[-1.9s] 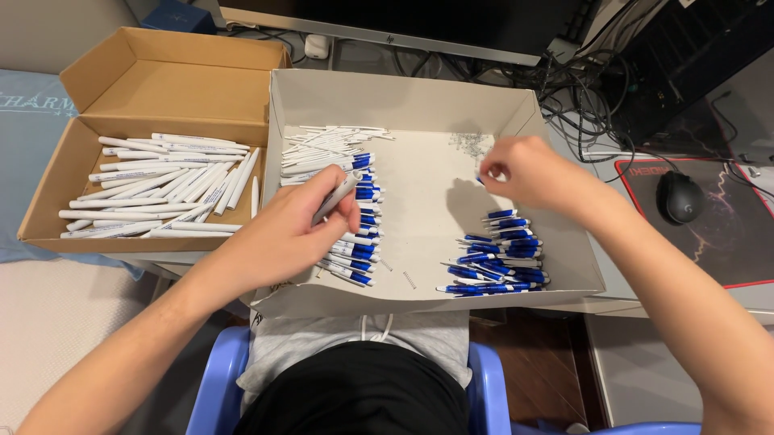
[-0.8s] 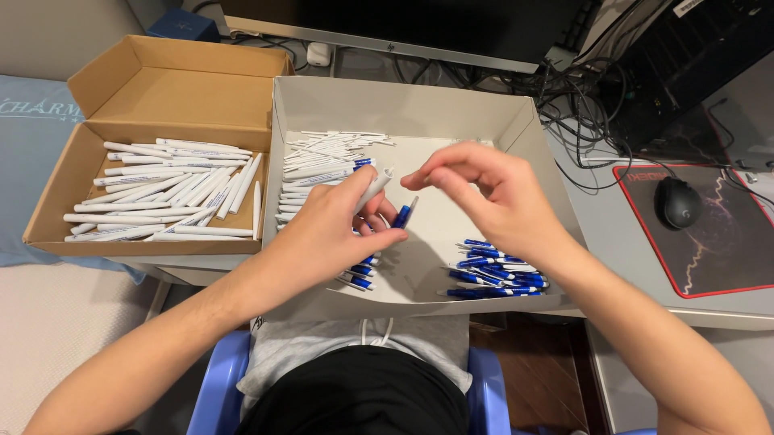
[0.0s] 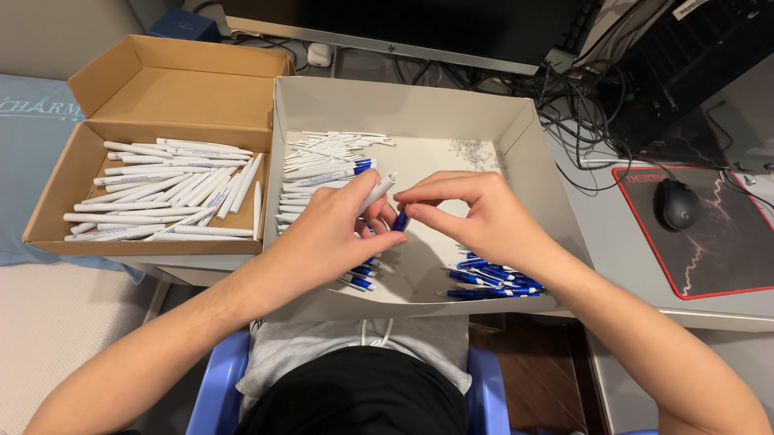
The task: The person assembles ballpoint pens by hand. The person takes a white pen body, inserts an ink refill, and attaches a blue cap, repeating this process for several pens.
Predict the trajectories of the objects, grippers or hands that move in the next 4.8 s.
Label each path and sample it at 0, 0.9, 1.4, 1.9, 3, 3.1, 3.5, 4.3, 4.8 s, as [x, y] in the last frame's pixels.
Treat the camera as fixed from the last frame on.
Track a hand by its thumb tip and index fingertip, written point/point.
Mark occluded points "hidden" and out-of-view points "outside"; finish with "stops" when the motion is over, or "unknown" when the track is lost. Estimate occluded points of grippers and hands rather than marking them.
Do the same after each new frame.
white pen body: [375, 193] [377, 188] [384, 203] [383, 222] [377, 232] [377, 230] [377, 230] [389, 233] [394, 237]
blue pen cap: [402, 220] [416, 211] [419, 217] [440, 216] [429, 224] [432, 222] [436, 222] [430, 231] [419, 236]
left hand: [397, 241]/[372, 219] [400, 223]/[373, 211] [402, 229]/[383, 226] [383, 231]/[399, 215] [378, 240]/[389, 227] [377, 241]/[388, 227] [374, 240]/[387, 225] [390, 240]/[398, 225] [397, 243]/[399, 236]
right hand: [409, 209]/[392, 198] [421, 216]/[416, 201] [418, 219]/[413, 208] [446, 223]/[425, 205] [433, 234]/[423, 217] [435, 233]/[425, 214] [440, 232]/[430, 214] [426, 237]/[414, 221] [430, 228]/[412, 245]

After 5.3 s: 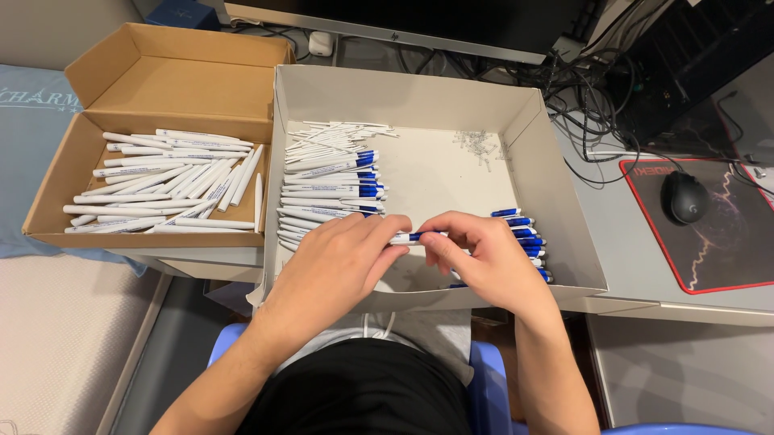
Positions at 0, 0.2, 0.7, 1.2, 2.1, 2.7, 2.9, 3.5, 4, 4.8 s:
left hand: [400, 248]/[401, 234] [399, 249]/[401, 238] [401, 254]/[404, 234] [395, 245]/[396, 237] [401, 257]/[403, 237] [400, 255]/[403, 236] [400, 253]/[402, 240] [400, 253]/[403, 242] [400, 253]/[403, 241] [394, 255]/[392, 253]
right hand: [430, 237]/[415, 237] [428, 226]/[423, 259] [427, 237]/[412, 241] [424, 250]/[408, 230] [426, 240]/[411, 250] [425, 245]/[413, 247] [426, 233]/[420, 261] [424, 241]/[411, 251] [430, 237]/[418, 252] [424, 244]/[422, 267]

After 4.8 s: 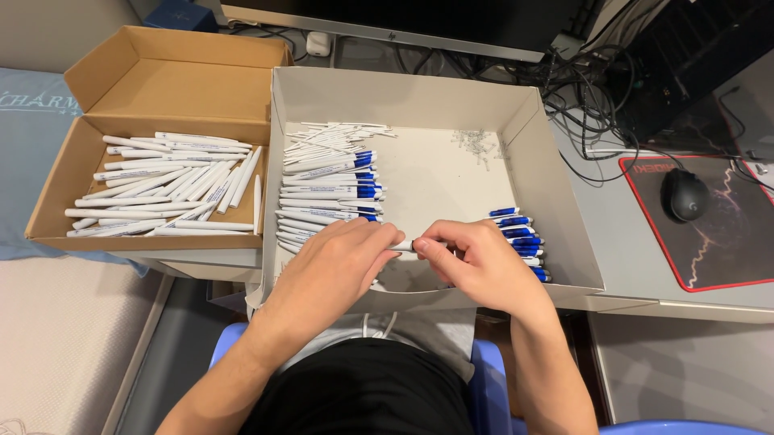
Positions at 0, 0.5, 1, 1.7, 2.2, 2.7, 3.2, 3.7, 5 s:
white pen body: [398, 245] [379, 225] hidden hidden hidden hidden hidden hidden hidden
blue pen cap: [417, 245] [418, 217] hidden hidden hidden hidden hidden hidden hidden
thin white ink refill: hidden hidden hidden hidden hidden [360, 145] [368, 152] [366, 163] [399, 181]
left hand: [393, 252]/[391, 251] [379, 229]/[390, 222] [331, 204]/[334, 202] [310, 311]/[303, 319] [304, 324]/[294, 333] [288, 314]/[288, 336] [290, 306]/[291, 326] [314, 305]/[308, 309] [373, 203]/[377, 154]
right hand: [423, 241]/[422, 264] [456, 220]/[424, 194] [468, 220]/[450, 226] [441, 266]/[431, 267] [395, 291]/[402, 289] [401, 156]/[393, 163] [397, 159]/[400, 164] [395, 171]/[397, 170] [439, 196]/[435, 195]

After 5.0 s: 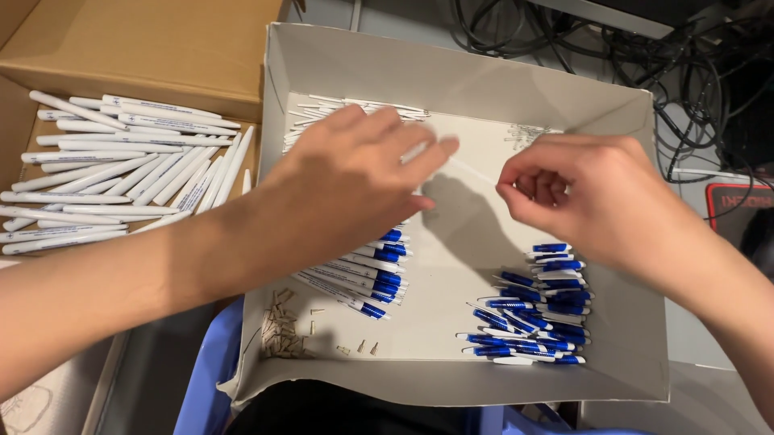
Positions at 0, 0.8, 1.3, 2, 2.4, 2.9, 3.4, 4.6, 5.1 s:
thin white ink refill: [462, 168] [450, 192] [448, 179] [453, 171] [454, 111] [539, 140] [561, 125] [534, 54] [539, 139]
white pen body: hidden hidden hidden hidden hidden hidden hidden [435, 64] [441, 139]
left hand: [427, 199]/[448, 139] [409, 192]/[381, 213] [405, 177]/[387, 197] [387, 159]/[411, 180] [416, 124]/[411, 142] [189, 195]/[164, 199] [156, 156]/[146, 171] [357, 75]/[372, 61] [346, 153]/[358, 141]
right hand: [511, 195]/[506, 193] [515, 199]/[513, 194] [518, 199]/[516, 192] [483, 171]/[479, 186] [486, 110]/[466, 106] [566, 92]/[558, 116] [568, 134]/[537, 130] [555, 68]/[542, 53] [560, 137]/[546, 122]

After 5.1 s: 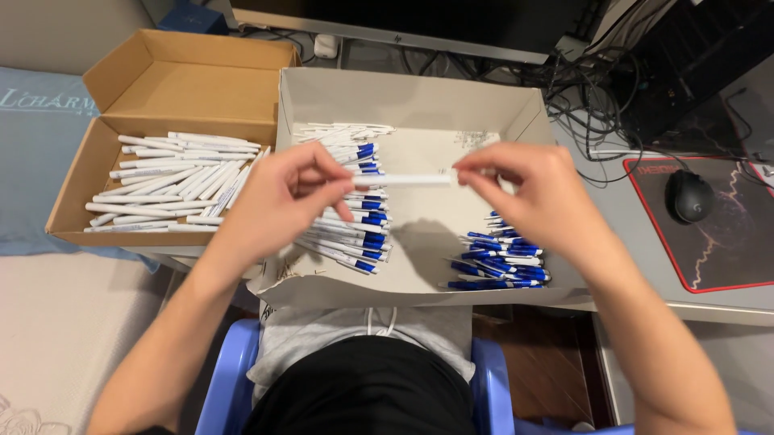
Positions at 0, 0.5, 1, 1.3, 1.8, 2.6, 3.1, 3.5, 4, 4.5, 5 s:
thin white ink refill: [455, 176] [456, 211] [458, 206] hidden hidden hidden hidden hidden hidden hidden hidden
white pen body: [397, 180] [400, 207] [400, 210] [406, 218] [405, 231] [353, 211] [340, 203] [329, 201] [331, 202] [332, 203] [377, 201]
blue pen cap: hidden hidden hidden hidden hidden hidden [431, 215] hidden hidden hidden [449, 239]
left hand: [344, 192]/[350, 185] [349, 218]/[357, 212] [347, 221]/[357, 217] [362, 235]/[374, 225] [388, 245]/[399, 228] [346, 239]/[351, 229] [342, 228]/[349, 222] [340, 225]/[342, 217] [341, 226]/[343, 218] [343, 228]/[345, 220] [389, 243]/[381, 221]
right hand: [465, 174]/[454, 166] [471, 216]/[459, 215] [473, 211]/[464, 207] [473, 212]/[455, 203] [459, 215]/[427, 193] [508, 222]/[503, 218] [442, 219]/[424, 209] [364, 295]/[363, 294] [361, 279]/[364, 283] [364, 289]/[364, 287] [425, 245]/[415, 239]

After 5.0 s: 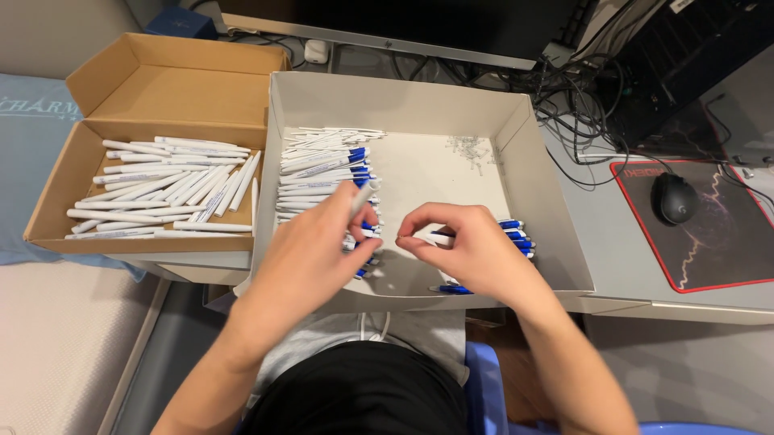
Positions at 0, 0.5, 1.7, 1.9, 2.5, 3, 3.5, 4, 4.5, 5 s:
white pen body: [359, 203] [387, 219] [373, 210] [378, 215] [354, 197] [376, 218] [379, 222] [379, 231] [392, 240] [388, 235]
blue pen cap: [433, 238] [440, 233] [420, 226] [418, 230] [424, 217] [432, 218] [429, 221] [425, 227] [413, 241] [417, 235]
left hand: [372, 244]/[363, 223] [396, 250]/[389, 232] [383, 230]/[364, 240] [386, 232]/[367, 241] [382, 210]/[353, 222] [373, 223]/[379, 212] [372, 228]/[380, 216] [376, 238]/[385, 224] [394, 247]/[398, 232] [393, 249]/[398, 227]
right hand: [409, 245]/[399, 240] [411, 237]/[406, 227] [421, 234]/[406, 222] [418, 239]/[401, 224] [424, 230]/[416, 211] [430, 230]/[420, 210] [428, 234]/[416, 211] [420, 236]/[407, 219] [419, 229]/[412, 260] [418, 239]/[401, 239]

